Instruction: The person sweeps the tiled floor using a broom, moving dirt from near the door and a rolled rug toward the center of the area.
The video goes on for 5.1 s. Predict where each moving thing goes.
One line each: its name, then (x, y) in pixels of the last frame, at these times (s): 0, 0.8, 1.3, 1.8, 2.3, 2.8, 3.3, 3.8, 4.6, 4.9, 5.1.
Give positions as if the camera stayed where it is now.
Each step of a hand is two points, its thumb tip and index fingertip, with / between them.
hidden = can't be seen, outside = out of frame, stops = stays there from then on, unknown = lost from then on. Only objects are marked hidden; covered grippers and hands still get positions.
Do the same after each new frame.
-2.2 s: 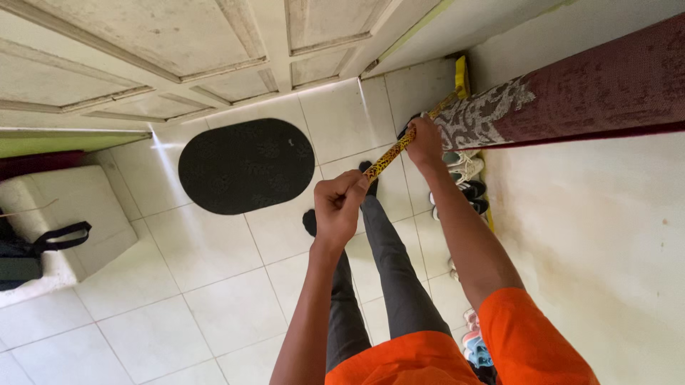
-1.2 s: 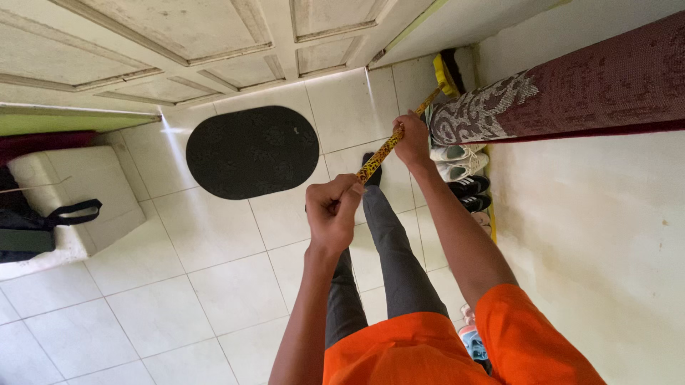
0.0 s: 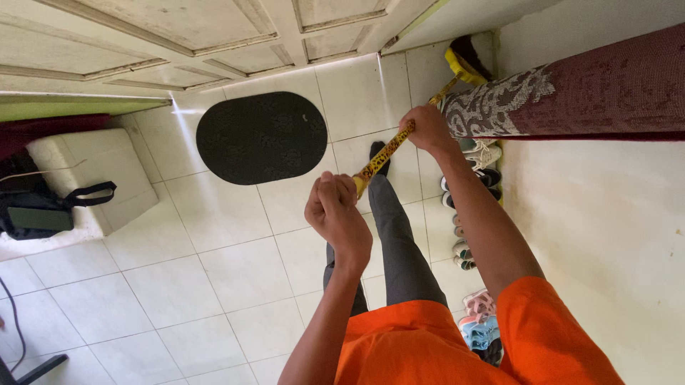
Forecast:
yellow broom with leopard-print handle: (405, 133) (387, 148) (375, 163) (373, 179) (391, 194) (432, 149) (426, 146) (412, 148) (423, 134) (406, 120) (399, 116)
left hand: (325, 175)/(338, 207) (293, 228)/(319, 259) (291, 263)/(318, 298) (316, 299)/(336, 334) (344, 377)/outside (348, 259)/(369, 274) (385, 219)/(384, 247) (367, 234)/(378, 270) (326, 253)/(338, 291) (277, 190)/(285, 227) (288, 176)/(289, 211)
right hand: (404, 127)/(403, 131) (376, 123)/(383, 138) (361, 140)/(368, 147) (356, 151)/(365, 160) (370, 156)/(391, 162) (427, 129)/(430, 118) (424, 136)/(421, 127) (407, 141)/(403, 137) (418, 127)/(420, 126) (410, 117)/(414, 117) (406, 113)/(408, 114)

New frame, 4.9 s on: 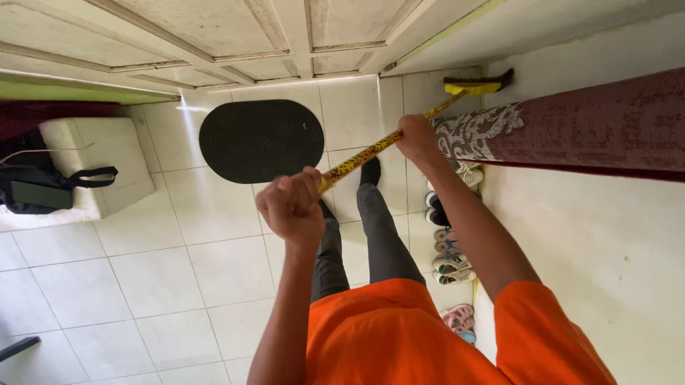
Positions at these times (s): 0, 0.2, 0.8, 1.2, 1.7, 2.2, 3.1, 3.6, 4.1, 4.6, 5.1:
yellow broom with leopard-print handle: (394, 137) (388, 133) (376, 141) (367, 145) (354, 165) (358, 181) (391, 165) (408, 161) (410, 161) (422, 145) (401, 138)
left hand: (285, 181)/(287, 212) (294, 171)/(291, 200) (305, 191)/(301, 214) (304, 202)/(300, 226) (302, 235)/(300, 263) (325, 293)/(298, 312) (353, 264)/(343, 277) (370, 234)/(351, 253) (392, 247)/(357, 255) (395, 207)/(368, 221) (369, 191)/(346, 203)
right hand: (400, 135)/(403, 135) (397, 131)/(398, 132) (384, 139)/(383, 138) (376, 143)/(373, 141) (360, 154)/(358, 155) (360, 163)/(360, 161) (399, 140)/(391, 140) (414, 135)/(410, 137) (424, 138)/(417, 144) (445, 121)/(434, 122) (413, 126)/(414, 124)

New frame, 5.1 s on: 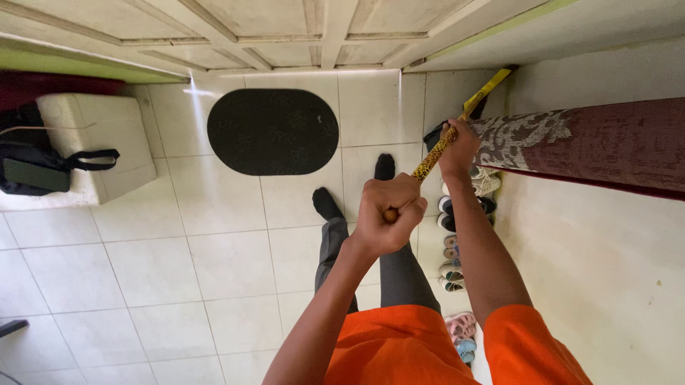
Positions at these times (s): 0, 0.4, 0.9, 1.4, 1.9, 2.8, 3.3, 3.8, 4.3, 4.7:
yellow broom with leopard-print handle: (444, 140) (429, 144) (413, 156) (434, 158) (451, 154) (433, 173) (423, 195) (412, 221) (423, 239) (453, 260)
left hand: (421, 202)/(393, 214) (412, 218)/(380, 230) (381, 255)/(346, 261) (377, 269)/(343, 270) (408, 246)/(383, 245) (431, 297)/(404, 297) (433, 335)/(407, 339) (435, 343)/(409, 361) (469, 374)/outside outside
right hand: (447, 127)/(448, 124) (430, 129)/(424, 132) (415, 135)/(408, 138) (443, 136)/(435, 134) (457, 131)/(450, 130) (431, 145)/(425, 144) (413, 162)/(410, 161) (399, 184)/(392, 180) (404, 200)/(395, 197) (424, 210)/(413, 207)

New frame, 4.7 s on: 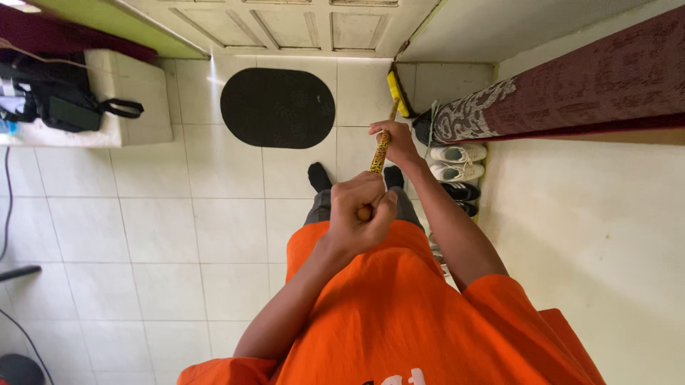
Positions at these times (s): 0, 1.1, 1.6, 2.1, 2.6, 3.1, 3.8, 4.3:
yellow broom with leopard-print handle: (383, 141) (448, 130) (449, 130) (431, 140) (418, 149) (410, 162) (406, 180) (417, 179)
left hand: (389, 194)/(365, 209) (424, 165)/(420, 182) (462, 158)/(446, 174) (447, 180)/(433, 199) (438, 199)/(426, 219) (438, 218)/(426, 238) (450, 236)/(437, 260) (471, 241)/(451, 267)
right hand: (380, 135)/(372, 133) (445, 128)/(441, 123) (437, 127)/(434, 127) (420, 137)/(418, 138) (406, 142)/(403, 145) (397, 155)/(394, 158) (393, 169)/(387, 172) (400, 166)/(393, 166)

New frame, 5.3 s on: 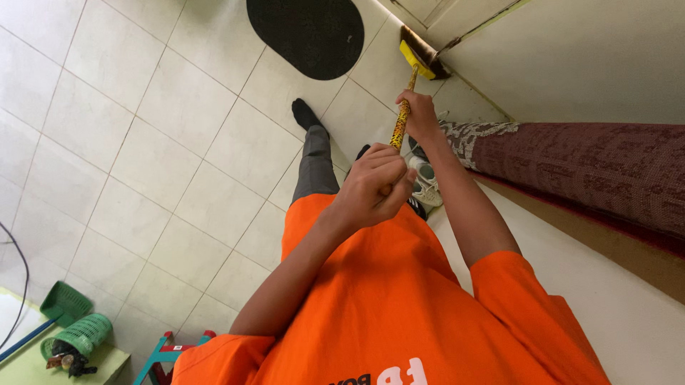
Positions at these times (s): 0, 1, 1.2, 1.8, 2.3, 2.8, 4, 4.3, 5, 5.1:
yellow broom with leopard-print handle: (402, 112) (386, 116) (383, 104) (379, 108) (385, 124) (379, 141) (377, 151) (383, 147) (377, 163) (375, 165)
left hand: (413, 171)/(386, 189) (384, 193)/(359, 206) (387, 173)/(361, 189) (387, 164)/(362, 185) (404, 183)/(374, 203) (398, 200)/(367, 223) (371, 234)/(350, 242) (367, 190)/(349, 201) (368, 209)/(346, 226) (366, 211)/(344, 230)
right hand: (401, 104)/(399, 104) (385, 104)/(384, 100) (382, 91)/(381, 88) (377, 96)/(378, 96) (379, 115)/(378, 110) (376, 128)/(373, 128) (388, 128)/(382, 124) (393, 135)/(392, 124) (385, 148)/(383, 138) (381, 149)/(379, 137)

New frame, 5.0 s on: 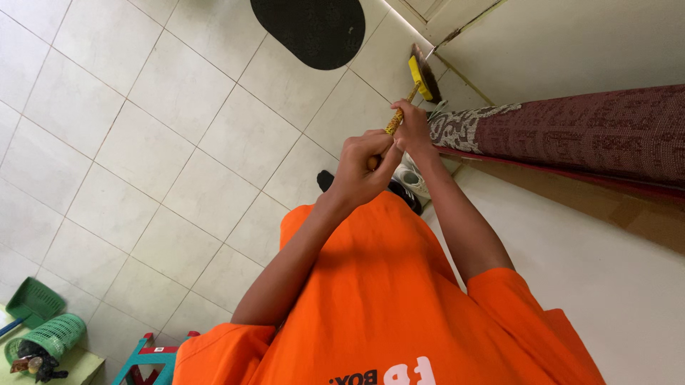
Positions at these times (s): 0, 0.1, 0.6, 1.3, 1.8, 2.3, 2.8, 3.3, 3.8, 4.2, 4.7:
yellow broom with leopard-print handle: (396, 120) (394, 122) (371, 139) (345, 161) (324, 178) (320, 192) (347, 177) (401, 150) (418, 138) (416, 135) (404, 141)
left hand: (400, 143)/(376, 163) (398, 146)/(373, 168) (371, 167)/(354, 187) (337, 198)/(318, 221) (312, 229)/(294, 255) (300, 267)/(282, 282) (337, 287)/(305, 294) (421, 225)/(393, 236) (425, 169)/(411, 188) (428, 169)/(409, 188) (407, 179)/(392, 203)
right hand: (396, 118)/(395, 108) (392, 119)/(391, 106) (374, 137)/(371, 122) (354, 156)/(347, 138) (332, 167)/(325, 151) (329, 165)/(325, 158) (344, 150)/(342, 154) (396, 141)/(392, 140) (419, 133)/(409, 129) (407, 123)/(403, 118) (398, 131)/(394, 128)

